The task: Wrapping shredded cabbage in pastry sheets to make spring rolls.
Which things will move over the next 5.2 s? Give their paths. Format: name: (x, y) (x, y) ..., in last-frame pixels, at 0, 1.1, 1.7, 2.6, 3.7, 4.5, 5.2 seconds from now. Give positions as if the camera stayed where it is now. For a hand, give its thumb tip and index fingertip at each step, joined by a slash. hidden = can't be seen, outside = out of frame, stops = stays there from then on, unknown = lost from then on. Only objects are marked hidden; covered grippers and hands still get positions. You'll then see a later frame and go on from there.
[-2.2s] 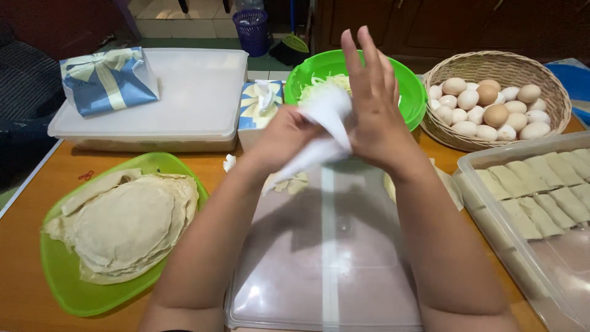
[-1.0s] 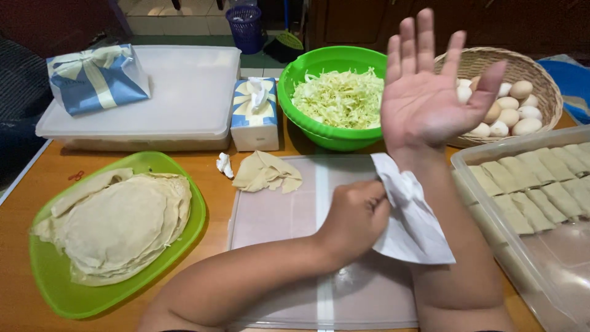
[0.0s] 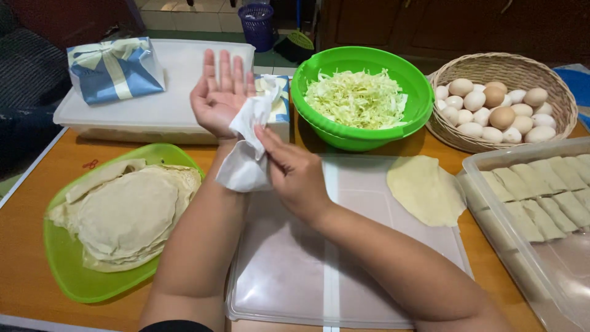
white paper tissue: (247, 143) (317, 123) (320, 125) (245, 164) (219, 164) stops
round pastry sheet: (425, 190) (425, 190) (425, 190) (425, 190) (458, 191) (474, 196) (419, 188)
left hand: (199, 79)/(207, 50) (308, 109)/(314, 105) (316, 113)/(305, 99) (245, 127)/(238, 119) (420, 159)/(423, 150) (453, 179)/(449, 167) (415, 157)/(423, 149)
right hand: (270, 159)/(254, 132) (323, 114)/(319, 98) (331, 109)/(329, 99) (423, 117)/(426, 116) (466, 172)/(457, 161) (469, 177)/(465, 167) (439, 175)/(423, 166)

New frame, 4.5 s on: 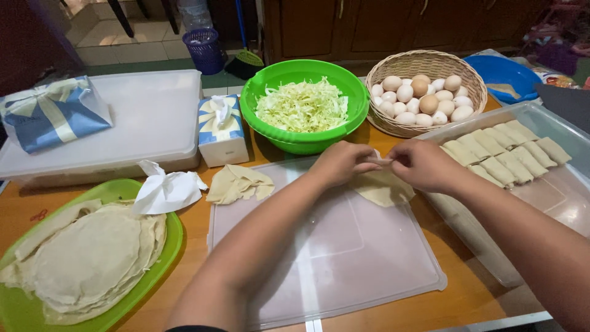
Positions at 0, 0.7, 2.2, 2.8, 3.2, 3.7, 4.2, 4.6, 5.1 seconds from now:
round pastry sheet: (382, 184) (317, 180) (304, 224) stops
pinch of shredded cabbage: hidden hidden hidden hidden hidden (288, 79) (297, 110) (302, 222) (299, 230)
left hand: (378, 170)/(374, 160) (326, 158)/(331, 149) (273, 202)/(276, 190) (272, 210)/(281, 193) (255, 203)/(261, 190) (254, 204)/(261, 193) (259, 202)/(264, 191) (273, 210)/(275, 195) (284, 236)/(293, 211)
right hand: (392, 166)/(388, 158) (359, 169)/(346, 163) (314, 190)/(309, 179) (312, 103)/(303, 97) (290, 101)/(273, 89) (292, 80)/(288, 73) (301, 103)/(300, 108) (304, 221)/(298, 220) (307, 236)/(299, 224)

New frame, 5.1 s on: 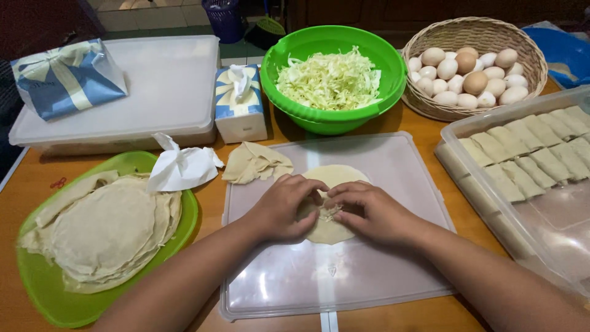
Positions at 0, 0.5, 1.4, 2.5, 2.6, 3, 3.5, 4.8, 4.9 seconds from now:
left hand: (313, 214)/(324, 189) (315, 209)/(326, 188) (316, 223)/(322, 195) (315, 222)/(325, 202) (307, 218)/(320, 200) (301, 211)/(314, 195) (316, 225)/(324, 204) (309, 187)/(306, 176) (308, 187)/(306, 176)
right hand: (337, 216)/(329, 203) (350, 195)/(335, 182) (340, 223)/(330, 203) (339, 220)/(330, 202) (340, 219)/(332, 201) (333, 222)/(326, 206) (346, 220)/(336, 203) (337, 62)/(327, 46) (335, 68)/(324, 49)

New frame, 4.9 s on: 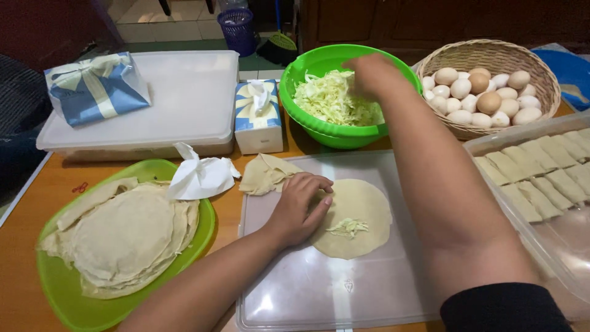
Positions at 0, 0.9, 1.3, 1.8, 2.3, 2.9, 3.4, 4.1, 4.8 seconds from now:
pinch of shredded cabbage: (351, 84) (352, 79) (344, 212) (353, 222) hidden hidden hidden hidden hidden
left hand: (328, 201)/(327, 190) (326, 201)/(326, 191) (323, 197)/(324, 189) (336, 218)/(340, 207) (341, 233)/(347, 223) (324, 233)/(334, 213) (336, 240)/(341, 216) (342, 235)/(347, 213) (334, 235)/(349, 218)
right hand: (354, 86)/(343, 68) (353, 71)/(351, 70) (345, 216)/(340, 210) (363, 222)/(353, 215) (372, 225)/(356, 212) (356, 243)/(346, 217) (359, 247)/(350, 218) (368, 232)/(367, 225) (375, 260)/(367, 253)

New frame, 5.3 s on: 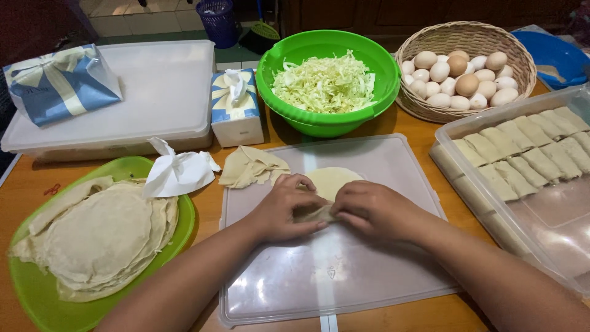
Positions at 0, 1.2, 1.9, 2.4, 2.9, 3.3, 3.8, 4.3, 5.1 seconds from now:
left hand: (321, 228)/(324, 206) (304, 211)/(323, 199) (333, 243)/(323, 189) (334, 243)/(324, 191) (328, 252)/(310, 194) (329, 262)/(309, 201) (328, 264)/(306, 202) (329, 264)/(309, 202) (323, 261)/(299, 198)
right hand: (341, 222)/(336, 215) (341, 196)/(334, 190) (365, 212)/(326, 192) (381, 215)/(346, 179) (373, 224)/(347, 190) (382, 227)/(356, 189) (385, 222)/(369, 185) (383, 214)/(365, 178) (349, 219)/(329, 186)

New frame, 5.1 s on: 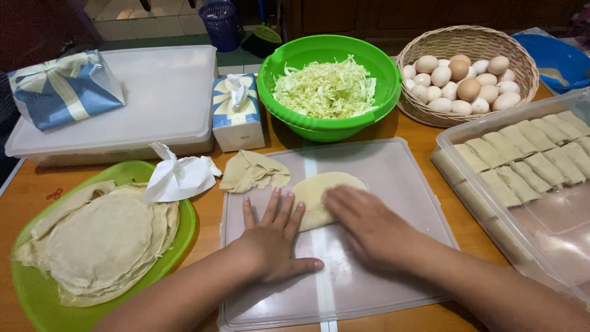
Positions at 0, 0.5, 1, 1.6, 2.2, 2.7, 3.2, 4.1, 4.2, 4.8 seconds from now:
left hand: (322, 267)/(298, 203) (277, 218)/(290, 214) (271, 201)/(283, 196) (277, 201)/(287, 197) (282, 204)/(289, 197) (288, 223)/(300, 215) (288, 227)/(299, 220) (312, 210)/(323, 190) (319, 213)/(327, 192) (313, 188)/(325, 178)
right hand: (349, 225)/(328, 191) (322, 243)/(310, 216) (316, 234)/(317, 227) (307, 244)/(305, 233) (317, 241)/(300, 213) (319, 240)/(302, 220) (340, 215)/(322, 205) (327, 216)/(337, 210) (320, 217)/(331, 209) (330, 215)/(342, 218)

